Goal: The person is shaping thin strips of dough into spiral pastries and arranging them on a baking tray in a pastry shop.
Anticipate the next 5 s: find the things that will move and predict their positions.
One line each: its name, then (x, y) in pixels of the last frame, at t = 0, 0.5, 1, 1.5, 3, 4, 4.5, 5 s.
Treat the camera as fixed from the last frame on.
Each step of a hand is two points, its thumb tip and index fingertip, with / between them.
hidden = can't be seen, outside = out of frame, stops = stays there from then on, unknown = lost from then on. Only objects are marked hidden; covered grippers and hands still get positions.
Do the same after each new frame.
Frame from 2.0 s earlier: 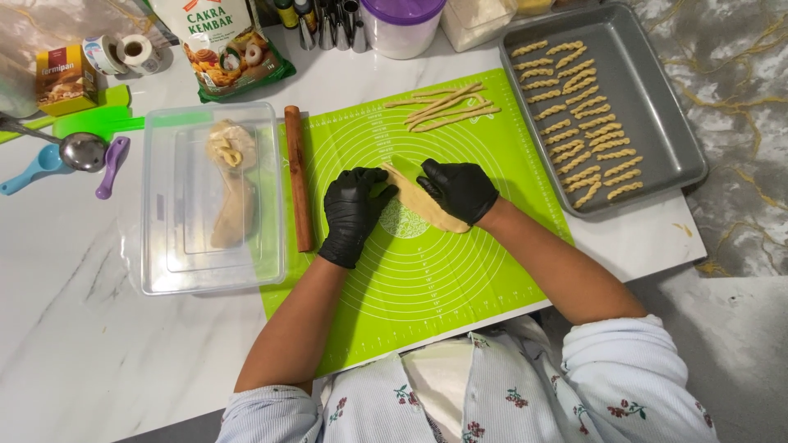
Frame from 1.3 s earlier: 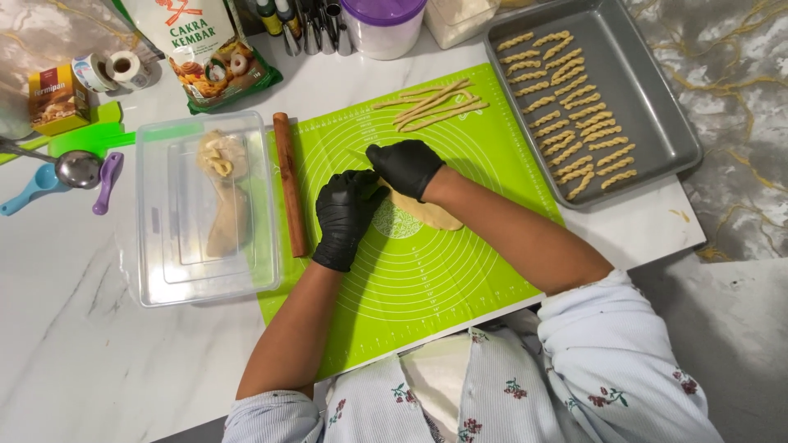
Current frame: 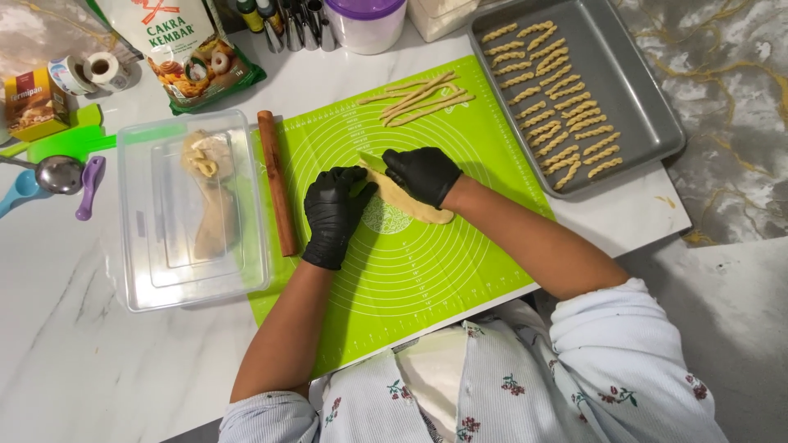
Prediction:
green plastic dough scraper: (376, 162) (414, 183) (407, 178) (421, 190) (500, 195) (508, 201) (500, 201) (463, 183)
thin dough strip: hidden hidden hidden (398, 181) (416, 188) (481, 94) (433, 100) (420, 104)
left hand: (373, 187)/(362, 174) (374, 185)/(362, 174) (373, 183)/(362, 174) (375, 186)/(363, 176) (414, 155)/(414, 146) (502, 30)/(511, 28) (399, 96)/(407, 86) (366, 157)/(367, 138)
right hand: (386, 181)/(385, 165) (421, 194)/(414, 176) (415, 186)/(410, 181) (431, 204)/(429, 184) (505, 205)/(514, 197) (507, 209)/(531, 200) (502, 209)/(521, 203) (465, 190)/(482, 181)

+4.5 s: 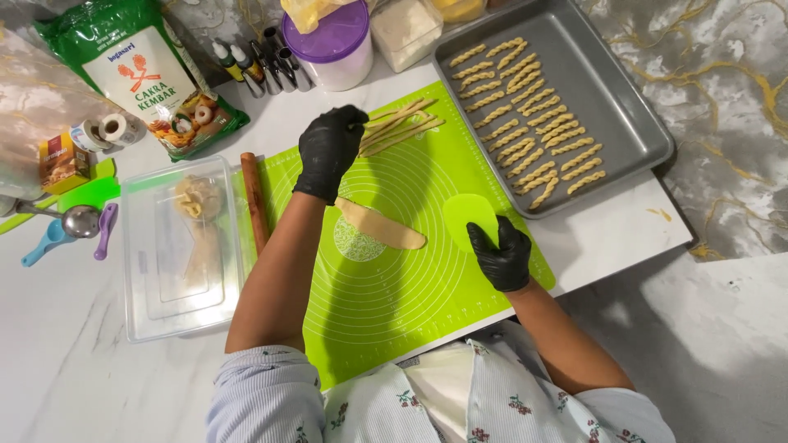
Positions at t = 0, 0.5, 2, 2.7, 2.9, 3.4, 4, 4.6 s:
green plastic dough scraper: (469, 220) (421, 206) (325, 185) (335, 193) (312, 185) (347, 193) (341, 193) (363, 198)
left hand: (360, 126)/(366, 116) (333, 185)/(332, 168) (345, 217)/(332, 205) stops
right hand: (472, 228)/(490, 221) (425, 213)/(438, 203) (340, 197)/(332, 178) (353, 208)/(355, 205) (330, 198)/(332, 192) (362, 207)/(361, 193) (352, 208)/(355, 198) (379, 214)/(374, 194)

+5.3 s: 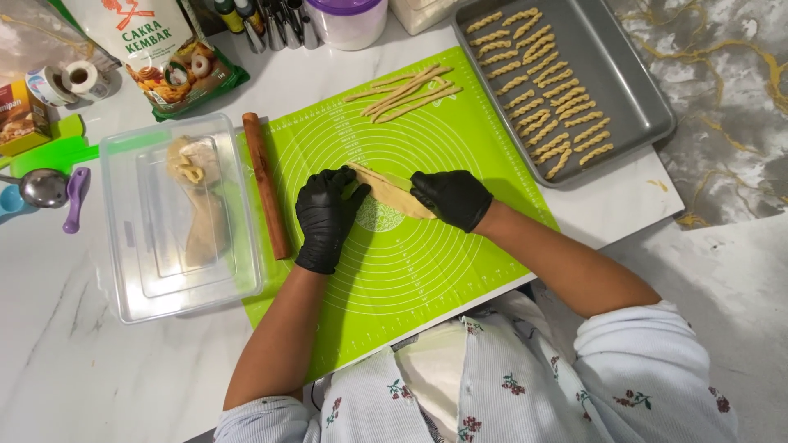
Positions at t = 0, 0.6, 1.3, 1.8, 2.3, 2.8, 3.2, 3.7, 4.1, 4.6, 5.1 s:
green plastic dough scraper: (401, 182) (416, 192) (384, 174) (474, 189) (496, 186) (500, 195) (493, 197) (454, 178) (364, 158) (349, 160) (332, 159)
thin dough strip: (383, 178) (383, 178) (383, 178) (383, 178) (432, 183) (629, 46) (498, 74) hidden hidden hidden hidden
left hand: (365, 186)/(352, 176) (366, 185)/(352, 176) (367, 186)/(353, 177) (350, 167)/(351, 146) (378, 159)/(379, 152) (463, 49)/(473, 41) (410, 74)/(412, 66) (349, 141)/(351, 130) (360, 190)/(343, 178) stops
right hand: (420, 202)/(410, 179) (425, 201)/(425, 189) (400, 185)/(397, 169) (476, 193)/(491, 186) (496, 192)/(508, 185) (499, 203)/(520, 196) (495, 201)/(519, 197) (461, 184)/(470, 180) (374, 171)/(379, 156) (362, 173)/(365, 157) (345, 175)/(341, 153)

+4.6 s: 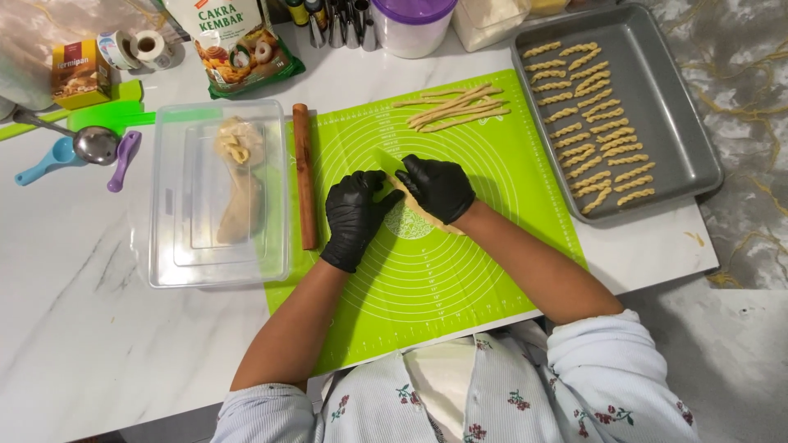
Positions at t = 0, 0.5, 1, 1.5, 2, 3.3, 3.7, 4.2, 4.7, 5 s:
green plastic dough scraper: (390, 164) (374, 160) (380, 162) (366, 155) (401, 178) (434, 194) (433, 194) (449, 206) (442, 200) (490, 217)
flattened dough sheet: (417, 207) (427, 215) (427, 217) (431, 216) (417, 207) (425, 207) stops
left hand: (399, 195)/(383, 180) (399, 193)/(383, 183) (399, 193)/(384, 183) (397, 195)/(380, 187) (399, 194)/(384, 183) (400, 193)/(384, 184) (401, 194)/(385, 185) (401, 194)/(385, 185) (400, 193)/(385, 184) (387, 174)/(387, 149)
right hand: (401, 178)/(406, 163) (384, 177)/(383, 155) (401, 187)/(391, 160) (384, 174)/(378, 152) (417, 199)/(427, 192) (448, 211)/(446, 193) (446, 210)/(442, 187) (457, 219)/(461, 202) (453, 213)/(455, 196) (493, 226)/(506, 212)

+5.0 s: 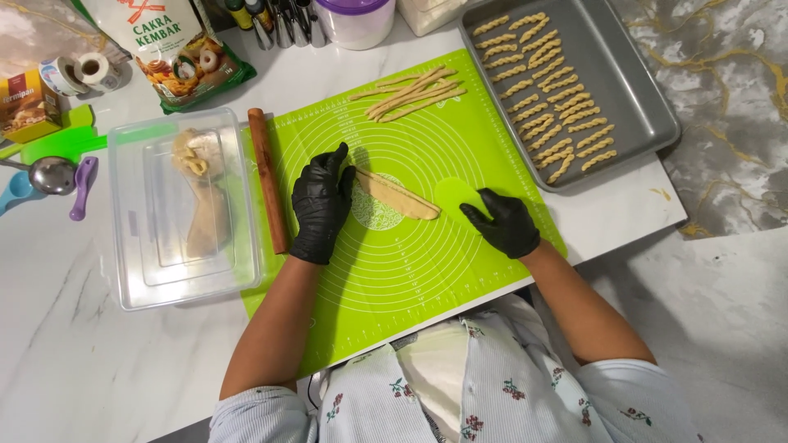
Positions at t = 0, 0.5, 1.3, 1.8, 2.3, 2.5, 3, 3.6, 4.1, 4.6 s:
green plastic dough scraper: (458, 199) (475, 193) (486, 195) (462, 193) (366, 168) (361, 166) (355, 170) (333, 162) (329, 164) (353, 162)
flattened dough sheet: (395, 198) (395, 198) (395, 198) (395, 198) (384, 200) (382, 197) (365, 185) (402, 208) (399, 209) (390, 201)
thin dough strip: (398, 190) (399, 190) (460, 50) hidden hidden hidden hidden hidden hidden hidden
left hand: (349, 169)/(344, 145) (358, 175)/(358, 163) (439, 29)/(444, 22) (351, 138)/(351, 128) (371, 192)/(350, 178) (372, 192)/(350, 181) (370, 193)/(344, 190) (369, 198)/(345, 193) (368, 202)/(345, 192) (370, 196)/(343, 194)
right hand: (462, 207)/(473, 193) (482, 200)/(492, 191) (489, 202)/(502, 191) (465, 201)/(482, 192) (378, 178)/(384, 165) (371, 177)/(377, 164) (368, 185)/(369, 173) (356, 173)/(349, 160) (350, 174)/(347, 166) (368, 176)/(369, 161)

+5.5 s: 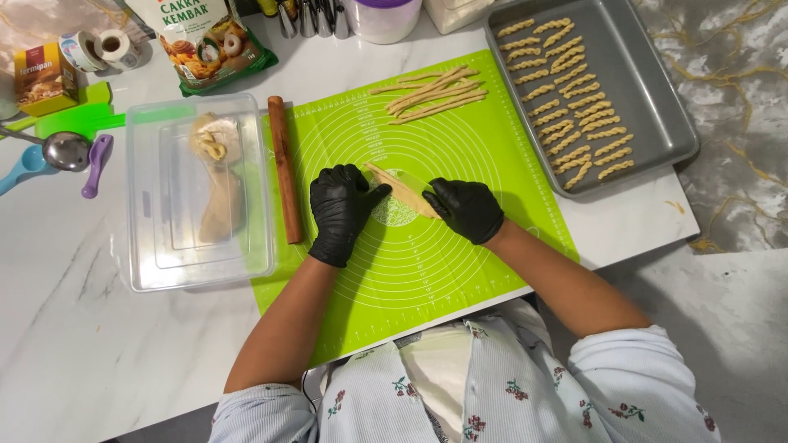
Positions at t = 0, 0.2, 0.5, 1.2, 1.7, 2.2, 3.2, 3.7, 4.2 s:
green plastic dough scraper: (419, 187) (415, 185) (406, 180) (413, 184) (431, 195) (365, 164) (514, 160) (473, 178) (465, 194)
thin dough strip: (399, 183) (399, 183) (399, 183) (399, 183) (399, 183) (406, 186) (419, 191) (427, 183) (419, 184)
left hand: (387, 189)/(359, 189) (387, 191)/(360, 188) (387, 189)/(359, 189) (387, 189)/(360, 189) (386, 189)/(360, 188) (385, 189)/(359, 189) (381, 166)/(380, 163) (397, 145)/(393, 144) (382, 155)/(382, 153)
right hand: (425, 198)/(428, 181) (424, 196)/(427, 181) (418, 199)/(419, 184) (427, 198)/(423, 179) (441, 203)/(444, 192) (384, 179)/(377, 161) (509, 161)/(518, 161) (476, 188)/(494, 176) (454, 193)/(464, 180)

